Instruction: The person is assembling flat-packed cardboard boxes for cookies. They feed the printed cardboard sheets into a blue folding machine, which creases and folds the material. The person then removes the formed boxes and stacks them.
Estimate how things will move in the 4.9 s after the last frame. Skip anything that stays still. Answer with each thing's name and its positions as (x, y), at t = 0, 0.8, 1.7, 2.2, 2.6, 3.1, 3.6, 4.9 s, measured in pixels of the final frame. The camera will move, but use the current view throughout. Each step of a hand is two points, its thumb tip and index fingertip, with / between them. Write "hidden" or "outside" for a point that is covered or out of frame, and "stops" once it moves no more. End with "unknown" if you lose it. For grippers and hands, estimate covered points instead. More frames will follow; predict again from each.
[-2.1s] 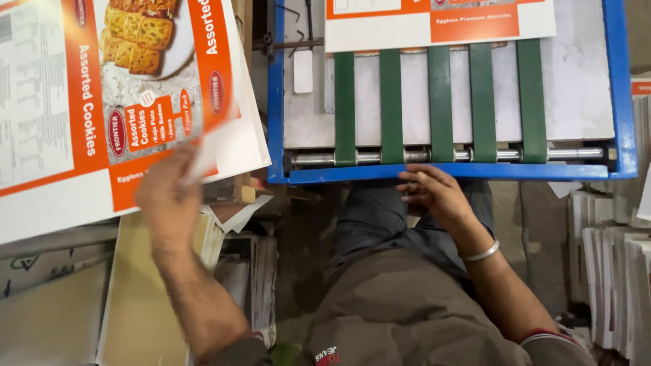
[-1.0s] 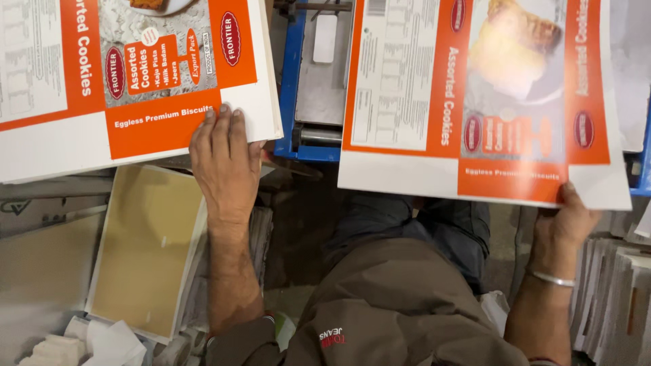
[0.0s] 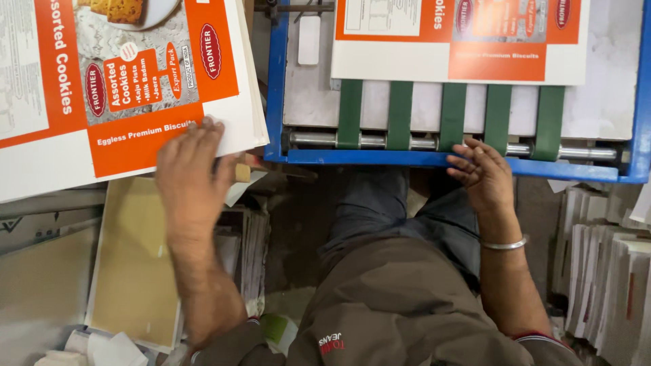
orange and white printed cookie box sheet: (107, 71) (360, 80) (477, 61) (474, 38) outside outside outside hidden
orange and white printed cookie box sheet: hidden (105, 73) (105, 73) (119, 56) (167, 8) outside (391, 39) (455, 50)
orange and white printed cookie box sheet: hidden hidden hidden hidden hidden hidden (192, 24) (100, 70)
left hand: (233, 155)/(216, 126) (350, 184)/(329, 139) (253, 141)/(233, 114) (250, 152)/(232, 116) (208, 136)/(207, 112) (351, 141)/(356, 95) (311, 160)/(282, 115) (224, 139)/(210, 113)
right hand: (480, 148)/(469, 140) (506, 130)/(514, 105) (571, 159)/(588, 145) (548, 118)/(539, 116) (513, 146)/(504, 137) (455, 160)/(436, 141) (548, 125)/(552, 111) (544, 117)/(534, 120)

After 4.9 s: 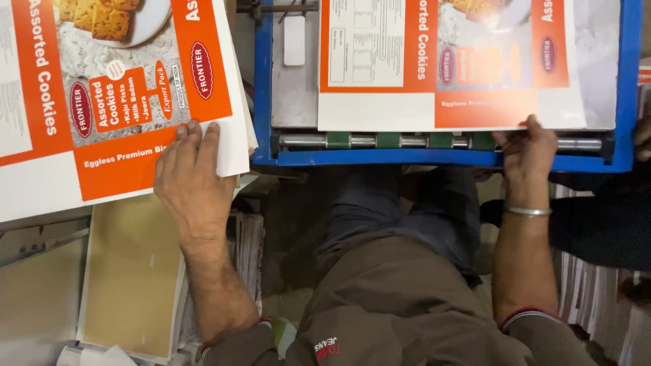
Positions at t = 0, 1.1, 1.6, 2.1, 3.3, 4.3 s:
orange and white printed cookie box sheet: (448, 51) (486, 18) hidden hidden hidden hidden
orange and white printed cookie box sheet: (97, 86) (227, 90) (434, 73) (461, 81) (441, 28) hidden
orange and white printed cookie box sheet: hidden (105, 92) (105, 92) (105, 92) (95, 100) (472, 49)
left hand: (227, 150)/(212, 124) (376, 172)/(371, 131) (250, 164)/(211, 121) (224, 150)/(212, 124) (230, 148)/(217, 114) (250, 138)/(229, 111)
right hand: (534, 113)/(525, 116) (406, 156)/(389, 128) (557, 115)/(573, 93) (568, 175)/(585, 153) (462, 133)/(448, 121) (578, 128)/(587, 107)

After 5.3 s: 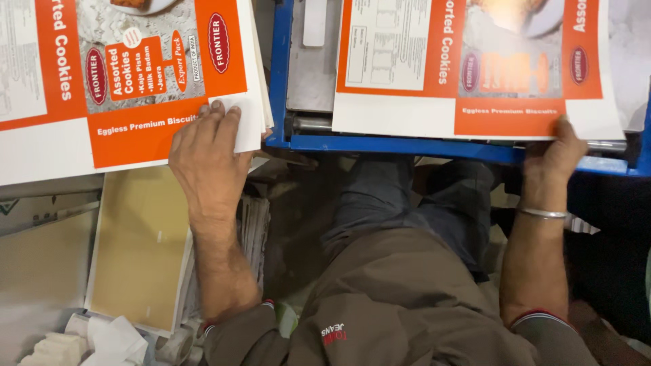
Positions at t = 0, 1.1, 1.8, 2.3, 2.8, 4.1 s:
orange and white printed cookie box sheet: (473, 56) (508, 24) hidden hidden hidden hidden
orange and white printed cookie box sheet: (107, 66) (245, 92) (492, 53) (469, 77) (475, 52) outside
orange and white printed cookie box sheet: hidden (102, 79) (102, 79) (102, 79) (97, 53) (343, 68)
left hand: (257, 138)/(235, 109) (398, 177)/(393, 133) (248, 139)/(233, 101) (240, 138)/(229, 111) (237, 142)/(225, 113) (354, 170)/(337, 122)
right hand: (561, 115)/(563, 103) (411, 144)/(397, 122) (594, 134)/(609, 110) (567, 186)/(586, 165) (544, 119)/(539, 121) (500, 118)/(506, 96)

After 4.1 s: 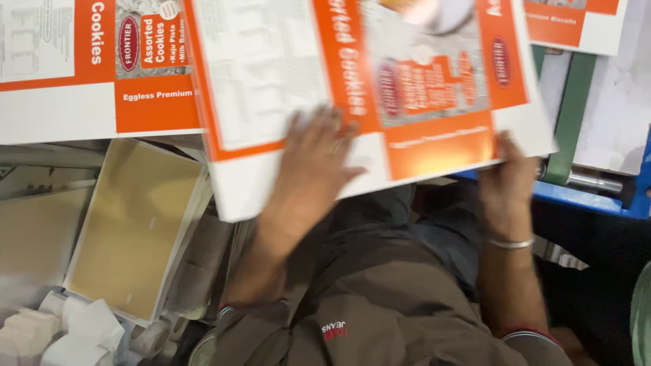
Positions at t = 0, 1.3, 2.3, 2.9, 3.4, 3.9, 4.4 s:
orange and white printed cookie box sheet: (361, 71) (488, 74) (515, 36) hidden hidden hidden hidden
orange and white printed cookie box sheet: (97, 56) (134, 44) (225, 45) (455, 76) (487, 90) (487, 75) (475, 57)
orange and white printed cookie box sheet: hidden hidden (146, 43) (146, 43) (146, 43) (140, 32) (124, 35)
left hand: (364, 171)/(351, 123) (259, 130)/(251, 103) (362, 150)/(361, 107) (278, 136)/(253, 88) (258, 125)/(253, 94) (261, 132)/(255, 100) (220, 98)/(211, 67)
right hand: (506, 132)/(512, 110) (583, 143)/(589, 129) (423, 159)/(408, 135) (580, 134)/(597, 111) (580, 192)/(600, 170) (586, 148)/(598, 132) (492, 149)/(479, 140)

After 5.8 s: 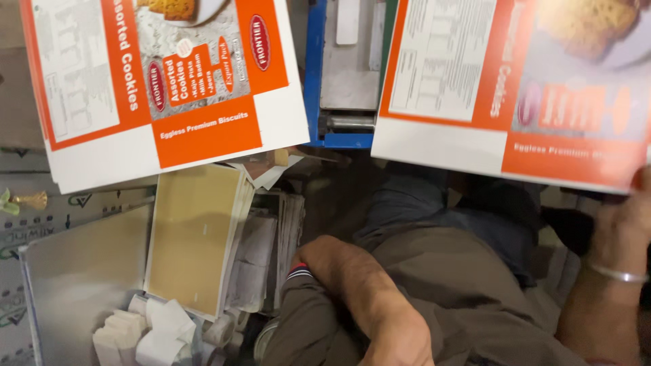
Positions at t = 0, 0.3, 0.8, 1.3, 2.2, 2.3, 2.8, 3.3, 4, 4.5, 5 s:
orange and white printed cookie box sheet: (519, 71) (520, 86) (551, 56) (560, 10) (560, 10) (560, 10) hidden hidden hidden hidden hidden
orange and white printed cookie box sheet: (158, 66) (158, 66) (158, 66) (158, 66) (130, 67) (160, 59) (313, 67) (540, 56) (528, 43) (530, 9) (530, 9)
orange and white printed cookie box sheet: hidden hidden hidden hidden (270, 107) (270, 107) (270, 107) (270, 107) (161, 80) (222, 60) (236, 56)
left hand: (497, 287)/(492, 229) (475, 270)/(471, 217) (398, 199)/(389, 157) (281, 149)/(270, 114) (222, 140)/(214, 104) (276, 138)/(269, 108) (441, 194)/(442, 145) (277, 153)/(262, 121) (272, 145)/(267, 121) (268, 143)/(264, 127) (279, 145)/(271, 125)
right hand: (643, 162)/(628, 144) (636, 200)/(643, 185) outside (591, 129)/(578, 121) (483, 147)/(471, 137) (468, 151)/(455, 141) (457, 152)/(448, 131) outside (627, 100)/(627, 90) outside outside

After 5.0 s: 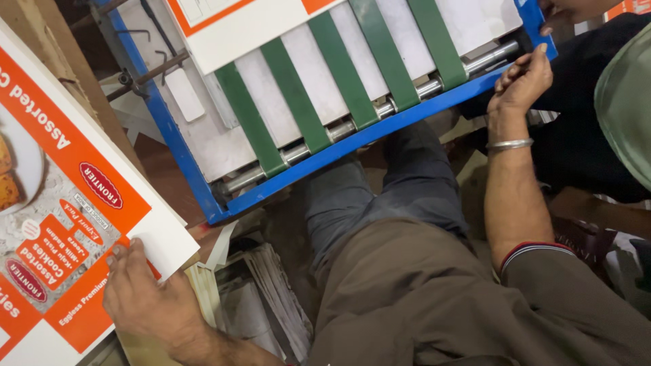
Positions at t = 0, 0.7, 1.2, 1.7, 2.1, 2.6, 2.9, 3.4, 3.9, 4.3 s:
orange and white printed cookie box sheet: (51, 219) (120, 171) (316, 76) (309, 65) outside outside outside hidden hidden hidden
orange and white printed cookie box sheet: hidden outside outside outside outside outside (71, 134) (242, 72) (319, 70) (309, 51)
orange and white printed cookie box sheet: hidden hidden hidden hidden hidden (99, 194) (99, 194) (99, 194) (99, 194) outside
left hand: (159, 258)/(139, 247) (326, 207)/(295, 167) (147, 257)/(90, 248) (149, 262)/(113, 247) (155, 262)/(123, 238) (175, 232)/(149, 210) (270, 191)/(250, 166) (182, 248)/(135, 231) (141, 254)/(95, 245) (124, 254)/(108, 250)
right hand: (551, 39)/(526, 59) (332, 147)/(317, 125) (452, 73)/(457, 45) (428, 24)/(439, 10) (403, 64)/(401, 58) (365, 105)/(355, 99) (301, 185)/(279, 173) (428, 56)/(444, 33) (458, 101)/(464, 73) (430, 46)/(441, 26)

